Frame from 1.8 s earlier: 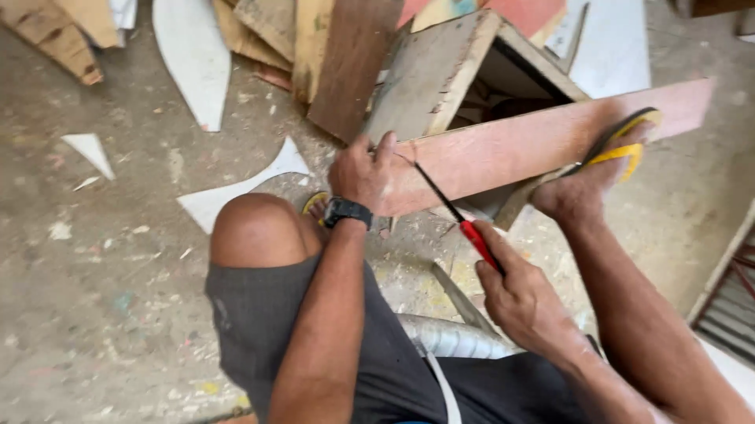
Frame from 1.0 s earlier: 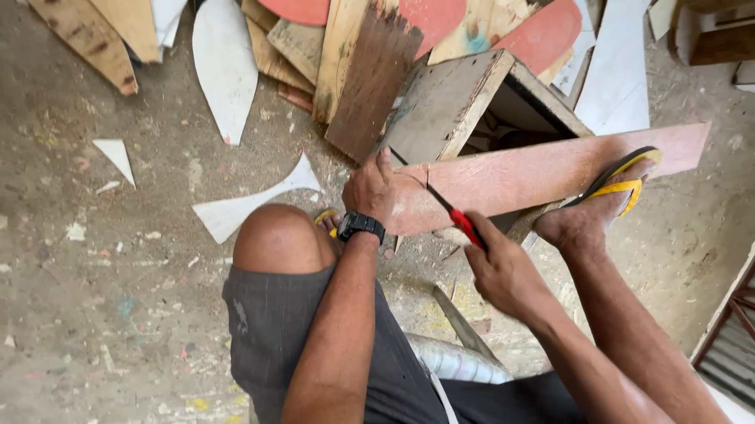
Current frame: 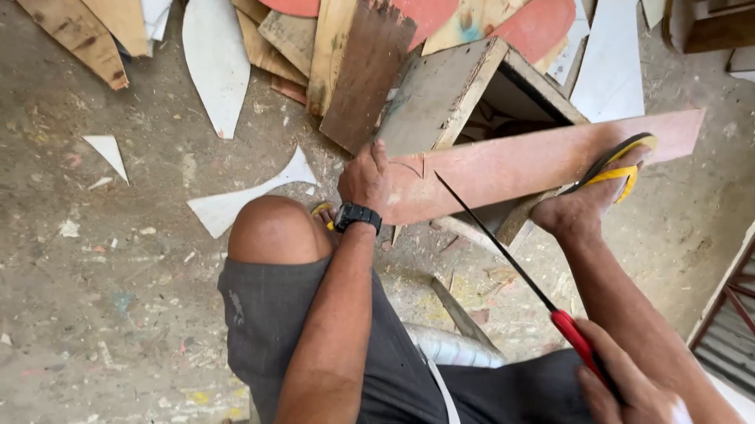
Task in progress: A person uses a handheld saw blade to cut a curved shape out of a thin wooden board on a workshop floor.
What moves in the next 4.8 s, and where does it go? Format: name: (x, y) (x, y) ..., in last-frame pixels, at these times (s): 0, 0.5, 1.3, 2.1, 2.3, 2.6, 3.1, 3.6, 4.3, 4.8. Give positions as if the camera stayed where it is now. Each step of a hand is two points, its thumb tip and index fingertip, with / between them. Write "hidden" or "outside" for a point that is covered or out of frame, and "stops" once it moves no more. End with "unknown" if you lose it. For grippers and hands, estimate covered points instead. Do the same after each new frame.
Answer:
red-handled hand saw: (562, 319) (517, 295) (500, 238) (478, 209) (491, 227) (436, 186) (494, 225) (429, 186) (443, 184) (456, 200)
long pinkish plywood board with rounded end: (521, 165) (523, 168) (525, 160) (523, 163) (524, 161) (533, 166) (524, 165) (534, 169) (537, 160) (532, 170)
left hand: (378, 138)/(383, 159) (384, 139)/(382, 157) (382, 137)/(379, 154) (381, 138)/(377, 151) (379, 138)/(377, 154) (395, 139)/(380, 159) (403, 145)/(383, 172) (405, 148)/(386, 166) stops
right hand: (645, 143)/(569, 132) (642, 212)/(621, 163) (537, 281)/(512, 241) (504, 243)/(474, 202) (511, 256)/(481, 214) (447, 217)/(433, 188) (516, 253)/(493, 210) (442, 207)/(426, 178) (457, 215)/(443, 184) (478, 221)/(458, 189)

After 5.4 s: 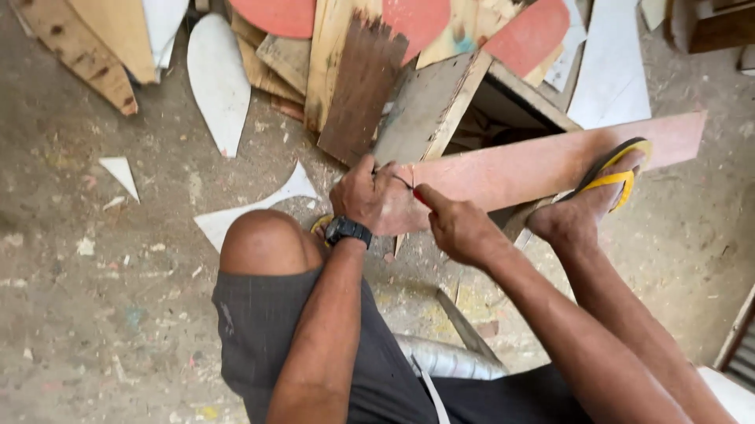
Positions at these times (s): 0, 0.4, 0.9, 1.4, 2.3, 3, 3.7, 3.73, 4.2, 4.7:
red-handled hand saw: (418, 193) (418, 189) (419, 189) (417, 188) (418, 188) (418, 189) (418, 199) (418, 198) (466, 226) (448, 209)
long pinkish plywood board with rounded end: (525, 171) (534, 170) (544, 166) (542, 168) (534, 166) (531, 167) (525, 173) (525, 172) (517, 171) (528, 166)
left hand: (395, 162)/(378, 171) (409, 174)/(383, 168) (405, 183)/(381, 168) (405, 183)/(384, 167) (391, 161)/(380, 173) (396, 160)/(383, 171) (404, 160)/(381, 188) (404, 160)/(381, 187) (396, 161)/(376, 189) (394, 167)/(375, 186)
right hand: (431, 217)/(418, 188) (436, 216)/(418, 188) (439, 216)/(417, 188) (441, 215)/(418, 186) (441, 215)/(418, 188) (442, 214)/(418, 185) (437, 223)/(420, 196) (437, 223)/(420, 196) (482, 256)/(461, 215) (459, 242)/(454, 208)

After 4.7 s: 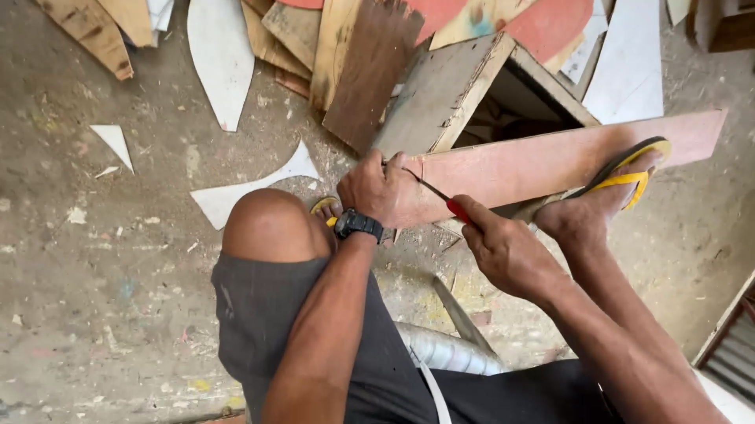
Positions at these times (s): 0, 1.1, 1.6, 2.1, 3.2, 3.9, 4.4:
red-handled hand saw: (454, 206) (449, 216) (462, 220) (460, 224) (472, 224) (504, 259) (459, 220)
left hand: (400, 159)/(378, 179) (402, 160)/(382, 174) (402, 163)/(381, 172) (398, 162)/(381, 172) (394, 145)/(375, 163) (396, 147)/(375, 161) (401, 148)/(378, 154)
right hand: (464, 240)/(460, 206) (461, 243)/(450, 208) (483, 265)/(470, 223) (477, 260)/(470, 221) (491, 268)/(476, 226) (535, 306)/(518, 255) (473, 264)/(462, 219)

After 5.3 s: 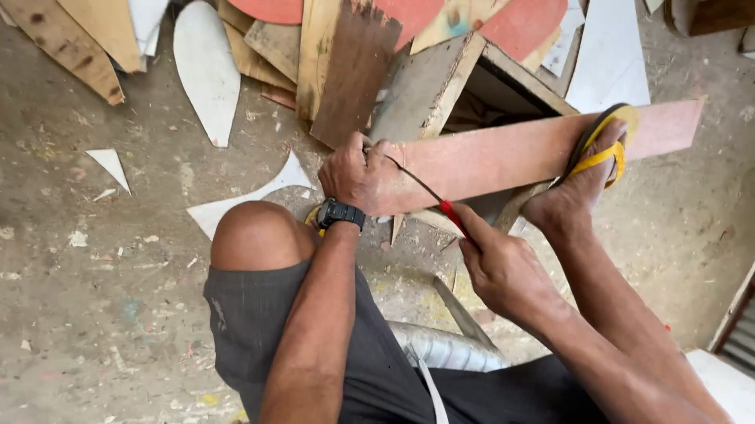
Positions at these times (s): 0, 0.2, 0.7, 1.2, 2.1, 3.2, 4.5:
red-handled hand saw: (447, 207) (429, 191) (428, 188) (511, 227) (463, 108) (433, 96) (429, 116)
long pinkish plywood board with rounded end: (519, 155) (521, 157) (520, 157) (527, 166) (526, 153) (516, 159) (552, 158)
left hand: (388, 143)/(368, 151) (384, 144)/(368, 152) (385, 135)/(364, 151) (377, 158)/(365, 157) (388, 148)/(367, 153) (389, 147)/(379, 154) (403, 188)/(372, 166)
right hand: (464, 248)/(453, 207) (439, 223)/(431, 187) (443, 221)/(433, 185) (546, 266)/(508, 220) (459, 158)/(468, 116) (422, 139)/(433, 105) (425, 157)/(427, 128)

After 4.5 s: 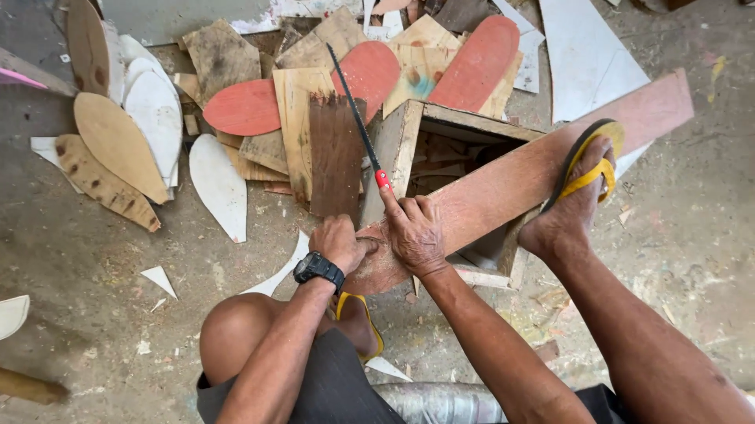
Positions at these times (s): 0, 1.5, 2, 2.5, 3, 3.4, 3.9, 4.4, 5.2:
red-handled hand saw: (382, 179) (568, 324) outside outside (634, 345) (703, 369) (690, 392) (668, 398) outside
long pinkish plywood board with rounded end: (513, 185) (532, 388) outside outside outside outside outside outside outside
left hand: (380, 247)/(350, 233) (566, 413)/(538, 341) unknown
right hand: (391, 215)/(382, 190) (518, 379)/(554, 352) outside outside outside outside/(722, 392) outside outside outside

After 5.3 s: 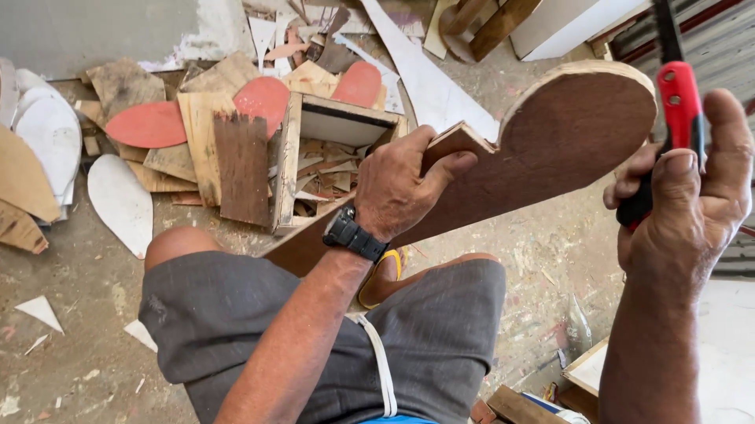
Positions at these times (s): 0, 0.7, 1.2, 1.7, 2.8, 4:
red-handled hand saw: (676, 80) (611, 216) (587, 180) (584, 222) (448, 162) (354, 105)
long pinkish plywood board with rounded end: (478, 188) (432, 227) (436, 232) (430, 216) (302, 144) (335, 156)
left hand: (467, 157)/(424, 165) (503, 182)/(455, 187) (506, 185)/(468, 204) (493, 158)/(456, 182) (339, 43)/(369, 86) (125, 150)/(186, 132)
right hand: (677, 150)/(710, 95) (621, 223)/(623, 201) (616, 226)/(603, 204) (610, 217)/(594, 195) (410, 256)/(444, 179) (366, 147)/(376, 140)

